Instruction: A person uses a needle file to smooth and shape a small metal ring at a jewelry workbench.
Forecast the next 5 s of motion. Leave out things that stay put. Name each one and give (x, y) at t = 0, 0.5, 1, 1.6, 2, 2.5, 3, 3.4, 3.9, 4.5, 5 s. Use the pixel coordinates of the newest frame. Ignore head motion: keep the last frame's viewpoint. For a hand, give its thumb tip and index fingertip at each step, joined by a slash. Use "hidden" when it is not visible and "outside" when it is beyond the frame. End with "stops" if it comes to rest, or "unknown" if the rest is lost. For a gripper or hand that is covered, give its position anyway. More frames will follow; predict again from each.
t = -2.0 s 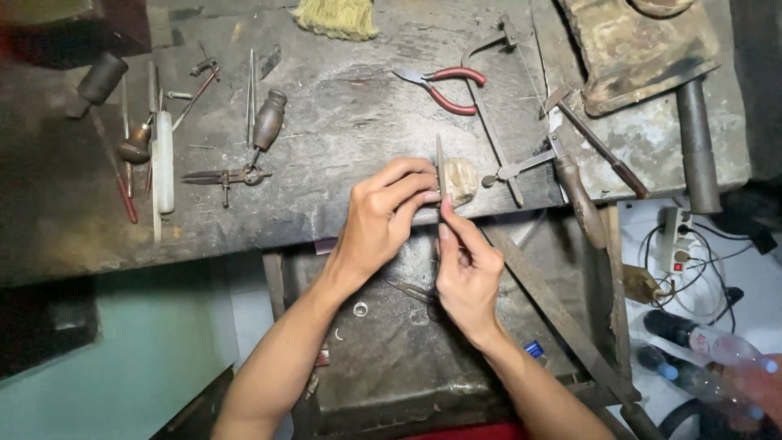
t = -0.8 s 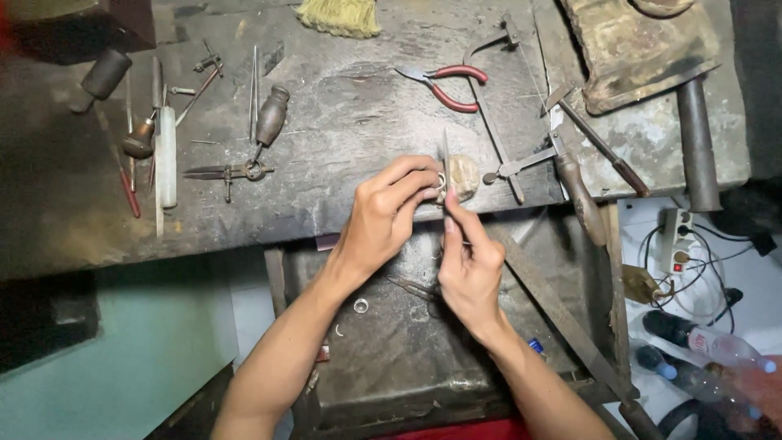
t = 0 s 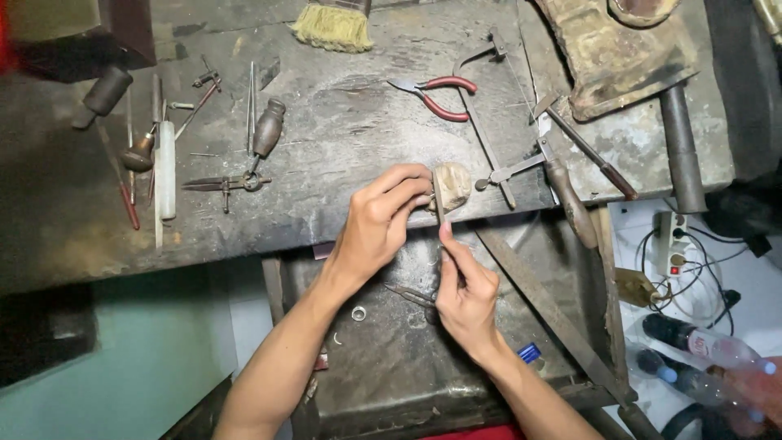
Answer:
steel needle file: (441, 216) (442, 209) (441, 197) (441, 207) (441, 195) (442, 223) (436, 190) (443, 203) (445, 224) (443, 214) (438, 193)
right hand: (448, 256)/(439, 234) (445, 250)/(433, 229) (441, 231)/(430, 208) (443, 245)/(429, 222) (447, 232)/(435, 209) (444, 262)/(431, 242) (446, 225)/(433, 203) (453, 235)/(442, 213) (453, 261)/(448, 232) (449, 251)/(439, 230) (446, 225)/(436, 209)

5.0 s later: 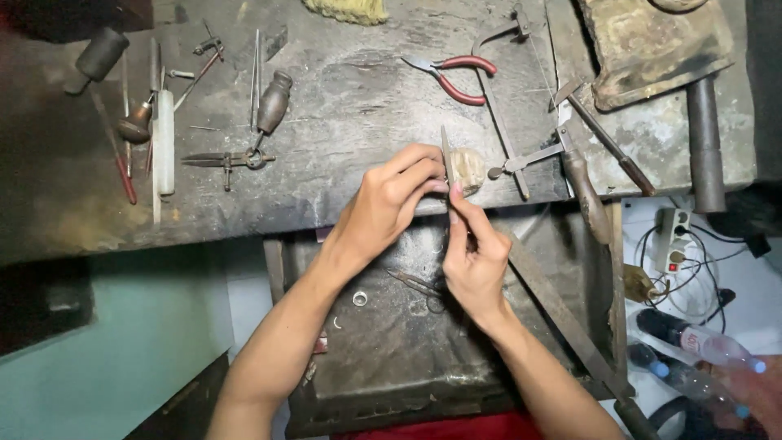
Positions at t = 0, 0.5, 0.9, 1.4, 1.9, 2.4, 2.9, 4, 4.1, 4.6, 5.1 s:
steel needle file: (450, 178) (452, 204) (455, 185) (451, 208) (451, 195) (454, 189) (453, 207) (452, 182) (456, 199) (454, 188) (444, 217)
right hand: (456, 213)/(447, 195) (453, 241)/(445, 221) (459, 222)/(451, 201) (455, 247)/(447, 226) (456, 236)/(448, 213) (456, 222)/(450, 201) (458, 248)/(452, 229) (464, 225)/(455, 205) (463, 239)/(455, 219) (463, 225)/(454, 205) (439, 258)/(447, 222)

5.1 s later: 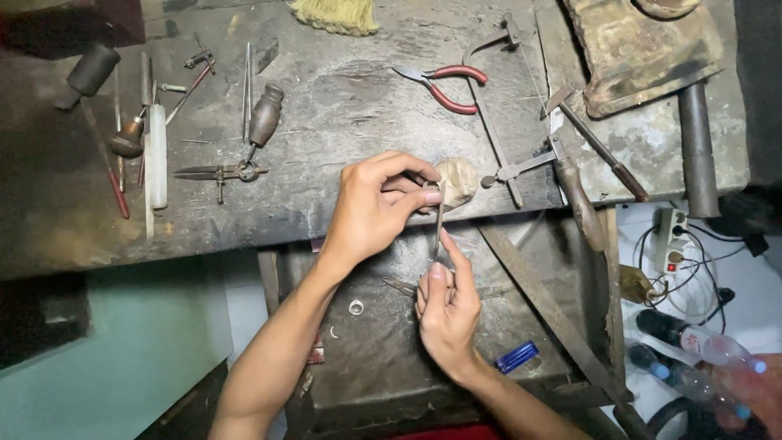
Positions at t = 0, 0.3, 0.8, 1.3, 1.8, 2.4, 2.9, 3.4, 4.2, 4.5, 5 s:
steel needle file: (439, 229) (438, 221) (444, 191) (437, 224) (444, 204) (482, 217) (499, 225) (488, 227) (480, 206) (479, 202) (479, 212)
small silver ring: (431, 188) (435, 187) (436, 189) (434, 189) (436, 190) (444, 195) (445, 199) (475, 203) stops
left hand: (438, 194)/(436, 183) (441, 199)/(433, 188) (438, 198)/(434, 182) (435, 198)/(431, 183) (437, 197)/(432, 183) (448, 207)/(443, 187) (450, 202)/(448, 187) (484, 207)/(475, 189) (473, 197)/(468, 194) stops
right hand: (434, 270)/(441, 233) (421, 266)/(424, 236) (438, 234)/(435, 205) (426, 263)/(424, 238) (441, 246)/(438, 217) (479, 258)/(481, 230) (497, 270)/(497, 240) (493, 264)/(503, 226) (490, 247)/(485, 220) (486, 240)/(483, 210) (485, 254)/(483, 224)

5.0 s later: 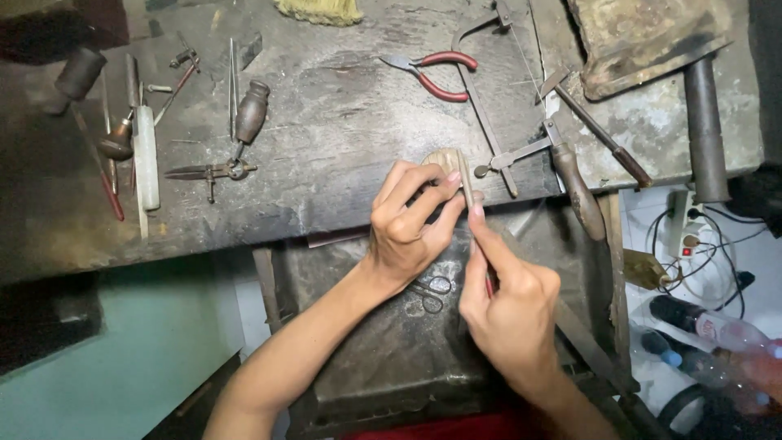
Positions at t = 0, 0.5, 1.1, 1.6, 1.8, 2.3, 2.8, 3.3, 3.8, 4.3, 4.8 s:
right hand: (477, 245)/(473, 214) (481, 259)/(474, 229) (476, 237)/(475, 207) (474, 245)/(476, 216) (472, 256)/(472, 228) (471, 257)/(473, 229) (477, 252)/(469, 229) (477, 242)/(469, 218) (472, 237)/(471, 209) (474, 239)/(471, 213) (481, 257)/(469, 232)

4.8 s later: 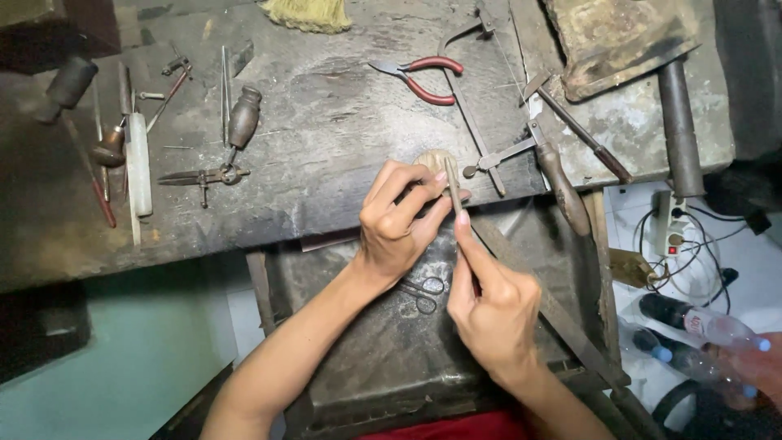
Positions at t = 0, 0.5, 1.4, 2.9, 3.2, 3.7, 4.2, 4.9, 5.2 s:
steel needle file: (457, 207) (456, 193) (455, 191) (460, 189) (460, 189) (462, 190) (461, 194) (459, 208) (461, 210)
right hand: (470, 254)/(458, 230) (469, 238)/(454, 220) (463, 230)/(458, 207) (464, 224)/(451, 212) (462, 227)/(450, 210) (464, 221)/(452, 207) (466, 232)/(455, 218) (469, 252)/(460, 225) (470, 253)/(462, 227)

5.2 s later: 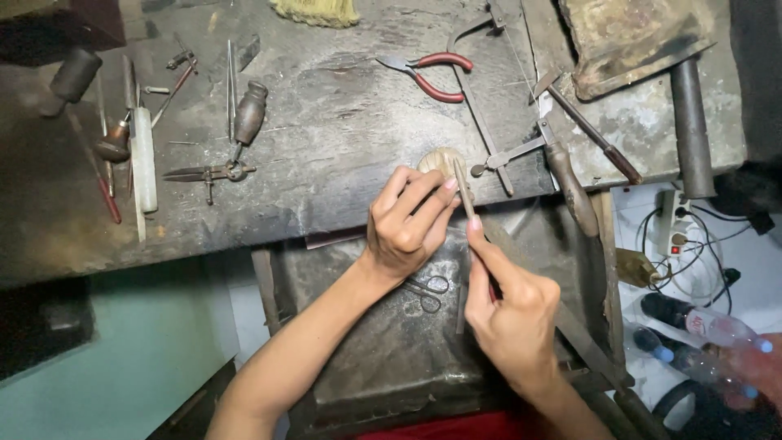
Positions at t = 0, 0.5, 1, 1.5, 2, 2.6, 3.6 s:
steel needle file: (469, 210) (464, 194) (464, 185) (468, 202) (481, 219) (479, 223) (468, 211)
right hand: (478, 254)/(470, 228) (476, 237)/(462, 221) (478, 227)/(466, 199) (479, 243)/(468, 223) (487, 261)/(485, 243) (485, 262)/(483, 243) (478, 254)/(468, 240)

